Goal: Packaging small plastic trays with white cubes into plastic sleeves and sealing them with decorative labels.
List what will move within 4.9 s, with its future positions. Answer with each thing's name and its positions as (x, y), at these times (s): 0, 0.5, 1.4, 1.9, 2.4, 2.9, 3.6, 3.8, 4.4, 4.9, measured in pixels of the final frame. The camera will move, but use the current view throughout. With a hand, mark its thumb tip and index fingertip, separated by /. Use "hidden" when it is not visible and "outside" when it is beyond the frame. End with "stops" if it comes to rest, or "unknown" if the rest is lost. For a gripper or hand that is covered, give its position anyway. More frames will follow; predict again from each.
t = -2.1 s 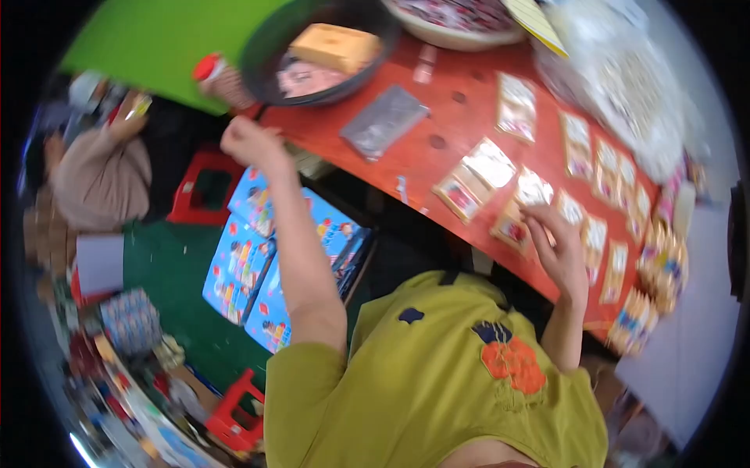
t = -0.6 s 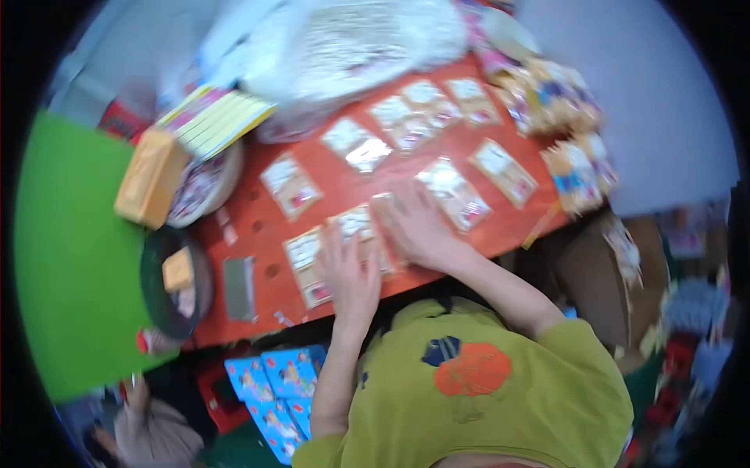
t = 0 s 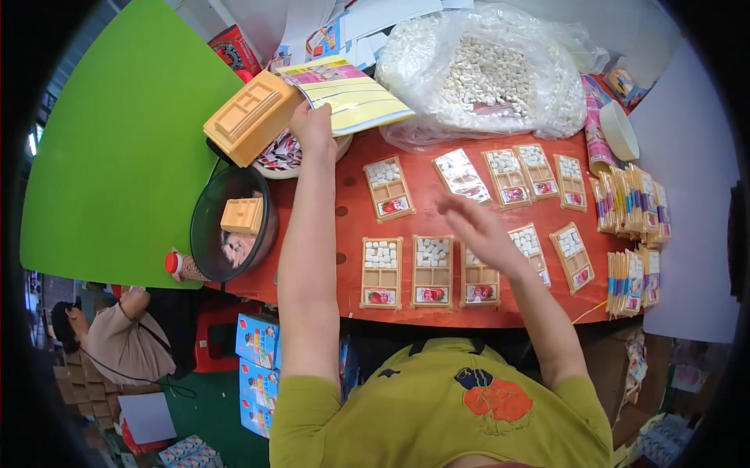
yellow backing sheet of labels: (346, 96) (425, 115) (355, 200) (398, 260) (381, 215) (370, 209) (373, 238) (376, 249) (376, 238) (345, 152)
pink label strip: (316, 77) (451, 89) (359, 173) (381, 175) (383, 187) (370, 187) (364, 192) (363, 192) (375, 184) (528, 97)
pink label strip: (312, 70) (467, 66) (353, 137) (399, 147) (377, 155) (368, 159) (367, 165) (363, 172) (367, 155) (325, 92)
yellow label strip: (307, 64) (484, 42) (323, 99) (397, 116) (364, 119) (356, 129) (363, 139) (358, 151) (357, 127) (320, 75)
left hand: (328, 102)/(323, 93) (420, 202)/(426, 171) (362, 201)/(368, 173) (373, 212)/(375, 203) (382, 224)/(383, 213) (370, 223)/(370, 214) (366, 223)/(367, 214) (367, 224)/(367, 214) (367, 219)/(363, 208) (290, 133)/(301, 129)
right hand: (450, 214)/(443, 194) (473, 114)/(451, 95) (384, 193)/(376, 177) (390, 211)/(379, 196) (400, 223)/(393, 210) (382, 224)/(380, 212) (379, 219)/(375, 209) (378, 227)/(376, 215) (389, 200)/(389, 194) (575, 116)/(566, 108)

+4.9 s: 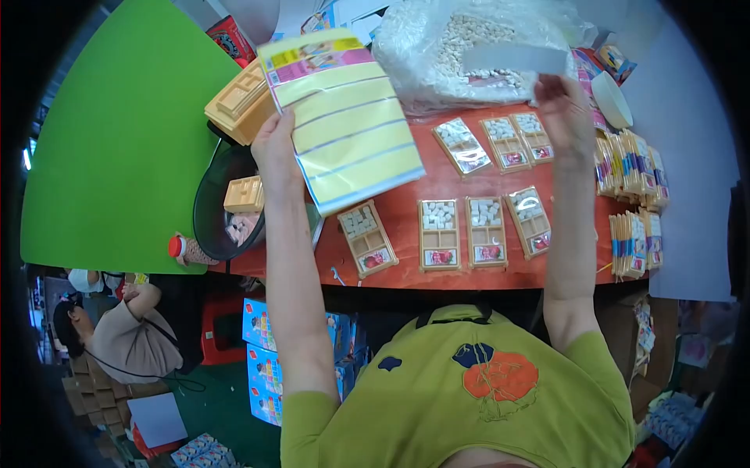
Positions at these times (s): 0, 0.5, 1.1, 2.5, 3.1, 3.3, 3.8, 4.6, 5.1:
yellow backing sheet of labels: (342, 119) (349, 122) hidden hidden hidden hidden hidden hidden (347, 95)
pink label strip: (513, 58) (530, 119) (349, 234) (361, 240) (362, 272) (360, 278) (368, 282) (403, 284) (429, 287)
plastic tray with white cubes: (367, 239) (367, 239) (367, 239) (367, 239) (365, 267) (361, 270) (370, 264) (407, 306) (430, 309)
left hand: (288, 107)/(297, 103) (313, 86)/(306, 86) (308, 246)/(328, 243) (343, 246)/(328, 241) (357, 284)/(365, 284) (359, 287)/(363, 281) (374, 288)/(375, 276) (393, 298)/(371, 283) (430, 301)/(422, 281)
right hand: (560, 73)/(551, 66) (564, 124)/(556, 115) (403, 205)/(398, 183) (404, 232)/(376, 227) (402, 263)/(374, 258) (399, 262)/(376, 255) (392, 261)/(377, 255) (412, 303)/(408, 284) (441, 297)/(432, 284)

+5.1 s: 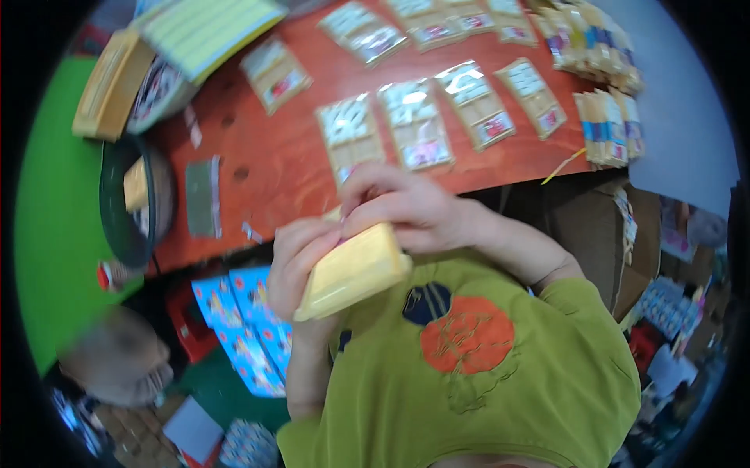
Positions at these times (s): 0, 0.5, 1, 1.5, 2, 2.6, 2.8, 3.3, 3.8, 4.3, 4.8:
yellow backing sheet of labels: (211, 29) (211, 29) (211, 29) (211, 29) (211, 29) (211, 29) (211, 29) (200, 22) (215, 32) (168, 60) (166, 75)
pink label strip: (342, 238) (409, 118) (487, 62) (525, 39) (515, 33) (527, 31) stops
pink label strip: hidden (174, 5) (174, 5) (174, 5) (174, 5) (175, 3) (175, 3) (175, 1) outside (157, 14) (158, 24)
plastic tray with white cubes: (352, 269) (398, 91) (557, 20) (524, 29) (518, 22) (525, 27) stops
plastic tray with white cubes: (466, 12) (466, 12) (466, 12) (450, 4) (440, 3) stops
plastic tray with white cubes: (512, 21) (512, 21) (512, 21) (493, 17) (486, 15) stops
left hand: (354, 250)/(332, 229) (390, 142)/(351, 103) (479, 81)/(480, 64) (490, 54)/(491, 43) (484, 52)/(482, 44) (400, 89)/(397, 80) (267, 115)/(267, 117) (180, 70)/(188, 71) (172, 32)/(170, 25) (123, 55)/(124, 47) (118, 67)/(117, 64)
right hand: (365, 243)/(347, 230) (421, 110)/(407, 79) (563, 34)/(568, 21) (534, 29)/(540, 24) (519, 26)/(528, 31) (455, 46)/(455, 29) (341, 85)/(338, 70) (214, 49)/(211, 37) (179, 7)/(177, 3) (120, 46)/(116, 38) (122, 58)/(117, 54)

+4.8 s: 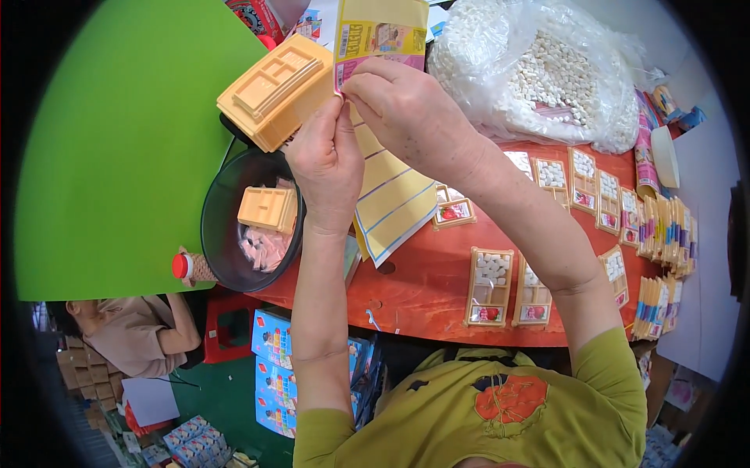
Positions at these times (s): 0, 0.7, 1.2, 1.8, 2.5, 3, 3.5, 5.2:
yellow backing sheet of labels: (384, 152) (386, 157) (385, 155) (394, 154) (386, 107) (429, 115) stops
pink label strip: (363, 68) (360, 80) (372, 90) (390, 82) (597, 96) (514, 241) (488, 274) (467, 302)
yellow label strip: (381, 40) (402, 51) (414, 52) (434, 54) (350, 46) (390, 51) stops
left hand: (345, 107)/(343, 101) (352, 123)/(354, 112) (363, 124)/(368, 107) (379, 120)/(386, 103) (340, 73)/(340, 70) (505, 250)/(504, 224) (438, 269)/(456, 270) (437, 288)/(428, 276)
right hand: (359, 104)/(355, 94) (372, 109)/(374, 101) (386, 100)/(389, 95) (400, 107)/(397, 93) (624, 111)/(617, 104) (510, 259)/(515, 253) (530, 259)/(533, 229) (492, 305)/(478, 284)

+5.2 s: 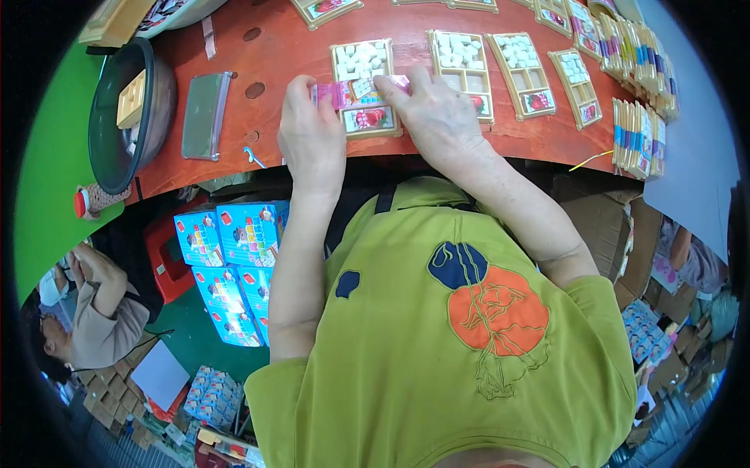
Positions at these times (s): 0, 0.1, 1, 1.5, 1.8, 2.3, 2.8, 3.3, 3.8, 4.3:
yellow backing sheet of labels: outside outside outside outside outside outside outside outside outside (288, 64)
pink label strip: (357, 90) (348, 117) (341, 156) (346, 143) (393, 171) (544, 67) (590, 42) (608, 37) (624, 34) (624, 34)
plastic tray with white cubes: (366, 89) (356, 113) (350, 132) (381, 106) (382, 200) (425, 174) (592, 25) (611, 33) (614, 40) (614, 40)
left hand: (326, 95)/(310, 83) (315, 124)/(295, 113) (347, 163)/(355, 153) (372, 145)/(355, 138) (358, 171)/(319, 165) (423, 172)/(412, 141) (504, 87)/(468, 28) (319, 19)/(307, 15) (242, 2)/(246, 0) (293, 164)/(285, 132)
right hand: (408, 105)/(380, 78) (401, 126)/(372, 99) (381, 126)/(374, 115) (395, 140)/(381, 114) (395, 192)/(397, 164) (444, 164)/(429, 127) (579, 38)/(590, 25) (594, 31)/(598, 34) outside outside/(312, 1)

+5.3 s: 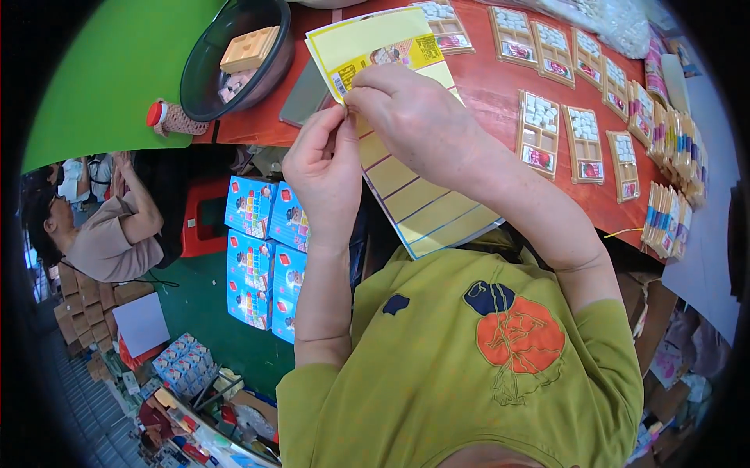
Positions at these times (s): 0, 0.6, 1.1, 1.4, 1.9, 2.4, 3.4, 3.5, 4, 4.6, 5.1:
yellow backing sheet of labels: (404, 158) (415, 148) (425, 165) (424, 162) (346, 47) outside outside stops
yellow label strip: (387, 63) (392, 62) (398, 66) (390, 68) (551, 8) (644, 95) (536, 127) (534, 124) (530, 109) (520, 125) (507, 128)
plastic tray with white cubes: (538, 135) (538, 135) (538, 135) (538, 135) (538, 135) (538, 135) (538, 135) (538, 135) (530, 138) (497, 134) (497, 134)
left hand: (348, 116)/(345, 105) (362, 110)/(361, 103) (373, 120)/(373, 108) (372, 114)/(370, 106) (259, 42)/(264, 33) outside (495, 103)/(495, 106) (497, 100)/(496, 104) (483, 89)/(486, 94) (443, 101)/(460, 103) (459, 114)/(455, 117)
right hand: (371, 118)/(359, 99) (383, 95)/(386, 82) (399, 111)/(389, 98) (387, 103)/(385, 92) (607, 42)/(595, 30) (651, 112)/(658, 108) (595, 146)/(600, 132) (576, 145)/(583, 133) (519, 167)/(530, 145) (532, 165)/(532, 140) (540, 135)/(549, 114)

